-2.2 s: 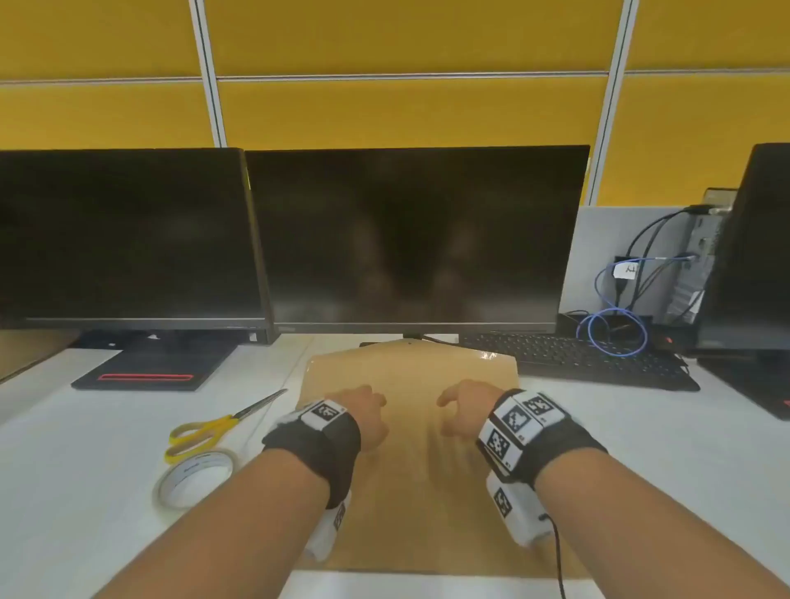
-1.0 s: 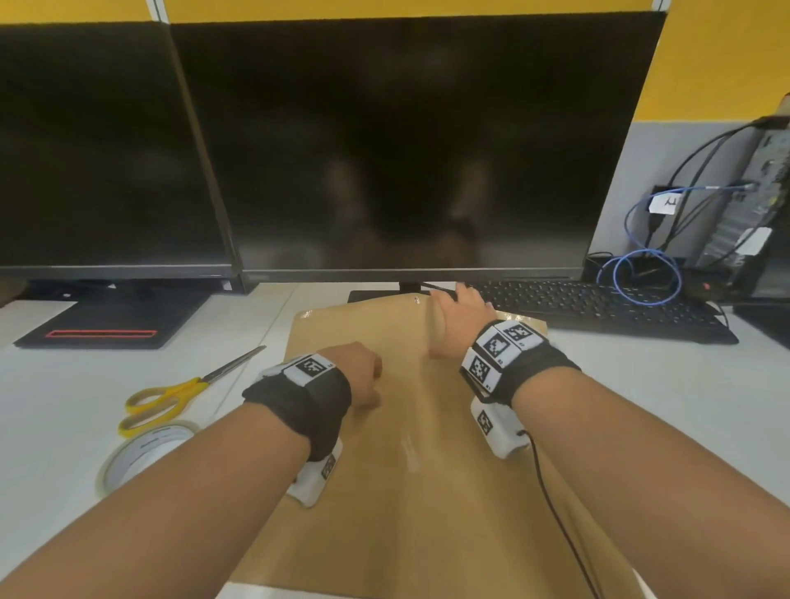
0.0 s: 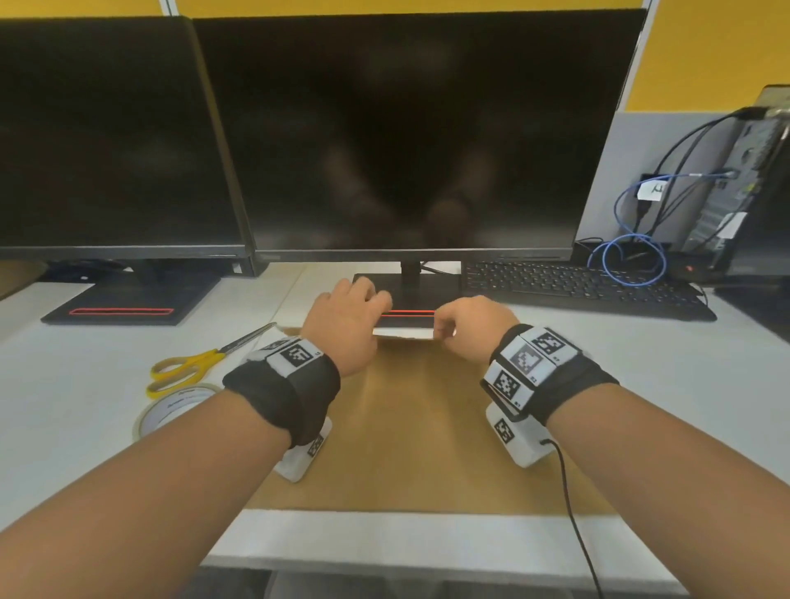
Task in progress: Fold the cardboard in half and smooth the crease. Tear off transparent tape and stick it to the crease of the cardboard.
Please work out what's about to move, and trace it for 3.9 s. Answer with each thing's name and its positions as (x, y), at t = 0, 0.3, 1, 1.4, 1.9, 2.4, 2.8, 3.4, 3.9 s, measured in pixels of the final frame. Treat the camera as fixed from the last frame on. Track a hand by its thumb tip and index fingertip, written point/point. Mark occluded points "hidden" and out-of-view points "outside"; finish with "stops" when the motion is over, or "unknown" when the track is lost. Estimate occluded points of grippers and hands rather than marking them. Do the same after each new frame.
brown cardboard envelope: (417, 414) (407, 420) (396, 419) (389, 420) stops
roll of transparent tape: (181, 416) (181, 416) (181, 416) (181, 416) (221, 387) (264, 356) (325, 329) (357, 355) (364, 360)
left hand: (373, 330)/(388, 307) (371, 382)/(381, 361) (367, 388)/(374, 362) (256, 375)/(223, 367) (236, 393)/(226, 387) (256, 298)/(265, 312) (308, 287)/(311, 292) (301, 326)/(308, 329) (290, 358)/(293, 359)
right hand: (454, 334)/(434, 339) (453, 372)/(434, 366) (408, 389)/(389, 389) (403, 386)/(398, 386) (383, 380)/(386, 381) (366, 384)/(370, 379) (325, 363)/(335, 339) (336, 315)/(356, 348) (336, 332)/(352, 346)

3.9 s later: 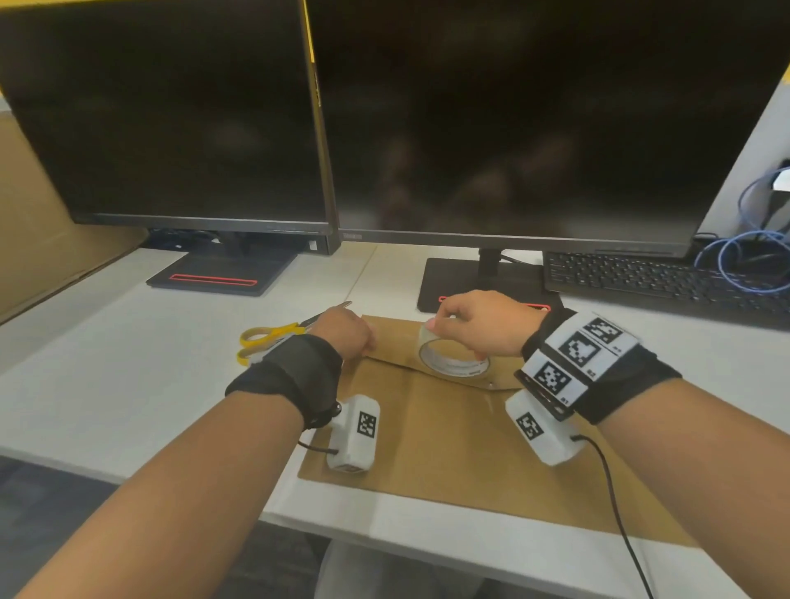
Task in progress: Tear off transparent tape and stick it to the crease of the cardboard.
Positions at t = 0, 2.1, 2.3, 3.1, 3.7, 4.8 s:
roll of transparent tape: (453, 348) (459, 374) (461, 371) (484, 382) (490, 383) (512, 385)
right hand: (425, 317)/(437, 332) (414, 340)/(418, 341) (421, 336)/(422, 336) (433, 344)/(449, 359) (446, 333)/(447, 337) (463, 366)/(473, 371)

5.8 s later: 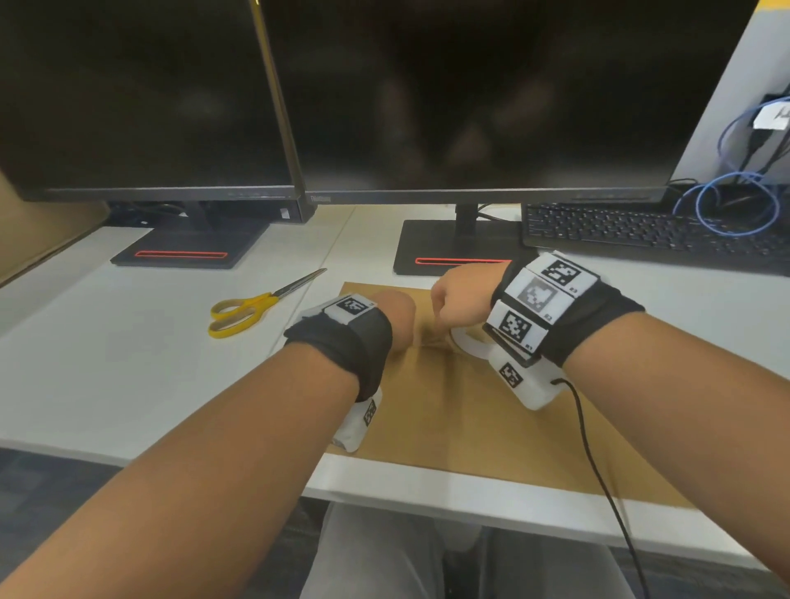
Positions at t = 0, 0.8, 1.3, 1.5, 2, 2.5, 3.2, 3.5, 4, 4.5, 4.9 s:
roll of transparent tape: (475, 333) (504, 339) (502, 339) (502, 338) (509, 344) (508, 345) (505, 346) (501, 347) (476, 340) hidden hidden
left hand: (405, 329)/(395, 326) (432, 341)/(397, 332) (453, 342)/(412, 338) (459, 343)/(414, 340) (464, 349)/(411, 336) (475, 356)/(417, 338) (466, 353)/(413, 342) (446, 343)/(404, 337) (408, 334)/(398, 323) (314, 299)/(305, 281) (298, 293)/(294, 287)
right hand: (435, 323)/(451, 325) (456, 331)/(472, 333) (456, 321)/(465, 323) (457, 322)/(463, 321) (466, 335)/(492, 333) (463, 338)/(489, 334) (460, 340)/(476, 334) (460, 334)/(476, 332) (426, 311)/(421, 311) (457, 327)/(459, 326) (420, 327)/(445, 322)

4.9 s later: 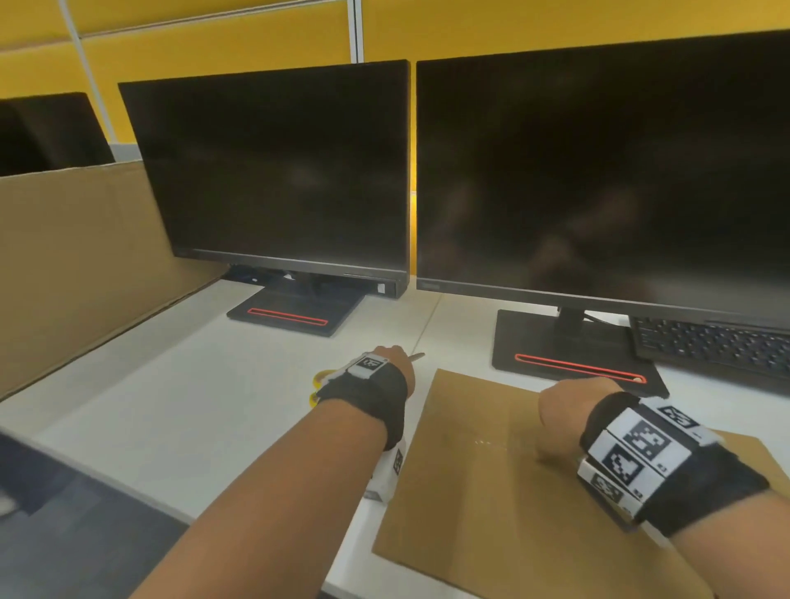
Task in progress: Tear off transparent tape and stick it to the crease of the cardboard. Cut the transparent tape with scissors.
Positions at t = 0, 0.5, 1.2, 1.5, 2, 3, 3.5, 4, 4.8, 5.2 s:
brown cardboard envelope: (562, 482) (562, 482) (562, 482) (562, 482) (562, 482) (581, 548) (616, 583) (616, 583) (578, 565) (578, 573)
roll of transparent tape: hidden hidden hidden (629, 472) (633, 476) (643, 487) (654, 468) (639, 466) (650, 477) (636, 480)
yellow-handled scissors: (364, 374) (363, 384) (497, 386) (576, 421) (635, 421) (653, 465) (694, 445) (697, 461) (699, 476) (679, 475)
left hand: (397, 375)/(391, 367) (401, 387)/(398, 374) (509, 359)/(502, 346) (570, 375)/(567, 374) (577, 360)/(579, 361) (591, 473)/(586, 463) (625, 481)/(619, 456) (624, 487)/(614, 462) (563, 442)/(539, 411) (564, 452)/(535, 434)
right hand: (534, 441)/(561, 440) (541, 438)/(561, 432) (551, 422)/(554, 425) (585, 415)/(575, 416) (586, 404)/(579, 384) (607, 458)/(641, 465) (643, 430)/(670, 451) (634, 439)/(679, 469) (632, 456)/(662, 470) (626, 460)/(631, 468)

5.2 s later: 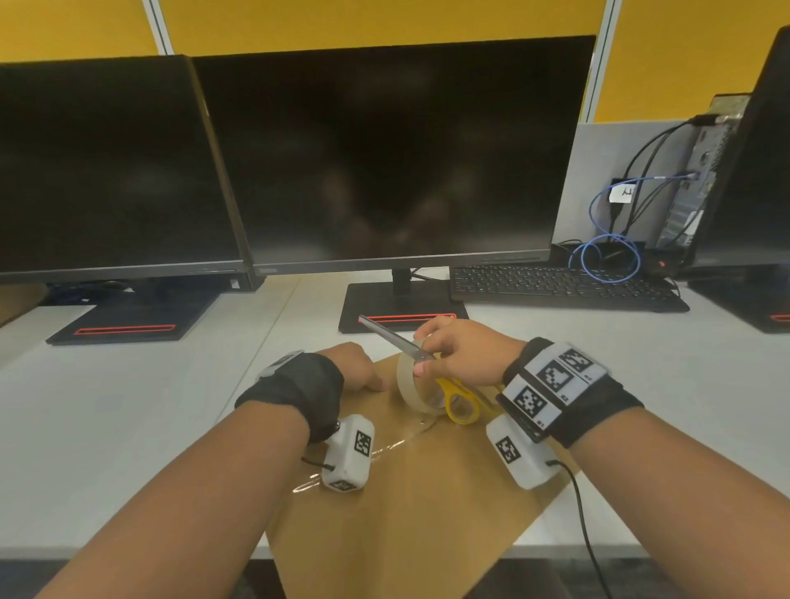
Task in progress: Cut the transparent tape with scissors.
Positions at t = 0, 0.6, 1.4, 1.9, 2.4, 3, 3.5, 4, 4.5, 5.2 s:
brown cardboard envelope: (405, 469) (381, 429) (400, 429) (435, 426) stops
roll of transparent tape: (422, 383) (380, 354) (386, 349) (398, 347) (398, 347) (399, 347) (427, 350) (425, 348) stops
yellow-handled scissors: (434, 367) (391, 343) (408, 340) (443, 361) (469, 406) (469, 411) (503, 412) (509, 399) (494, 395) (480, 392)
left hand: (386, 382)/(370, 376) (334, 365)/(317, 370) (400, 389)/(412, 369) (414, 372)/(416, 355) (410, 367)/(411, 358) (413, 368)/(410, 365) (444, 367)/(423, 370) (441, 363)/(432, 367) (434, 361)/(423, 367) (433, 363)/(433, 365)
right hand: (412, 369)/(421, 376) (371, 344)/(373, 346) (393, 347)/(404, 353) (430, 370)/(448, 377) (453, 419)/(466, 396) (491, 418)/(476, 405) (523, 435)/(504, 407) (516, 426)/(505, 396) (500, 424)/(487, 398) (484, 421)/(474, 400)

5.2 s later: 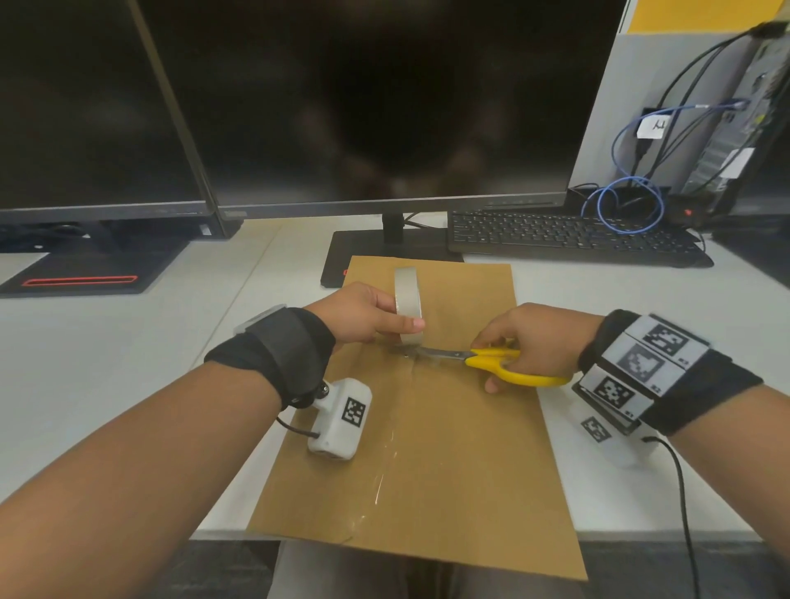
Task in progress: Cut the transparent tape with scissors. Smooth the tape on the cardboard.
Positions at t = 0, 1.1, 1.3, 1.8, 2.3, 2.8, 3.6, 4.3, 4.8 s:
roll of transparent tape: (409, 305) (389, 286) (391, 284) (526, 350) (553, 387) hidden hidden hidden hidden
yellow-handled scissors: (478, 358) (483, 344) (498, 329) (574, 336) (597, 366) (593, 360) stops
left hand: (425, 324)/(424, 326) (405, 297)/(407, 292) (408, 302)/(411, 302) (495, 362)/(519, 351) (480, 357)/(526, 344) (360, 399)/(407, 370) (355, 412)/(414, 402) (344, 483)/(393, 452) (314, 524)/(384, 482)
right hand: (480, 390)/(470, 365) (507, 379)/(483, 353) (519, 345)/(500, 320) (583, 338)/(581, 334) (600, 351)/(586, 342) (435, 380)/(412, 370) (449, 383)/(410, 366) (384, 426)/(410, 380) (382, 429)/(411, 367)

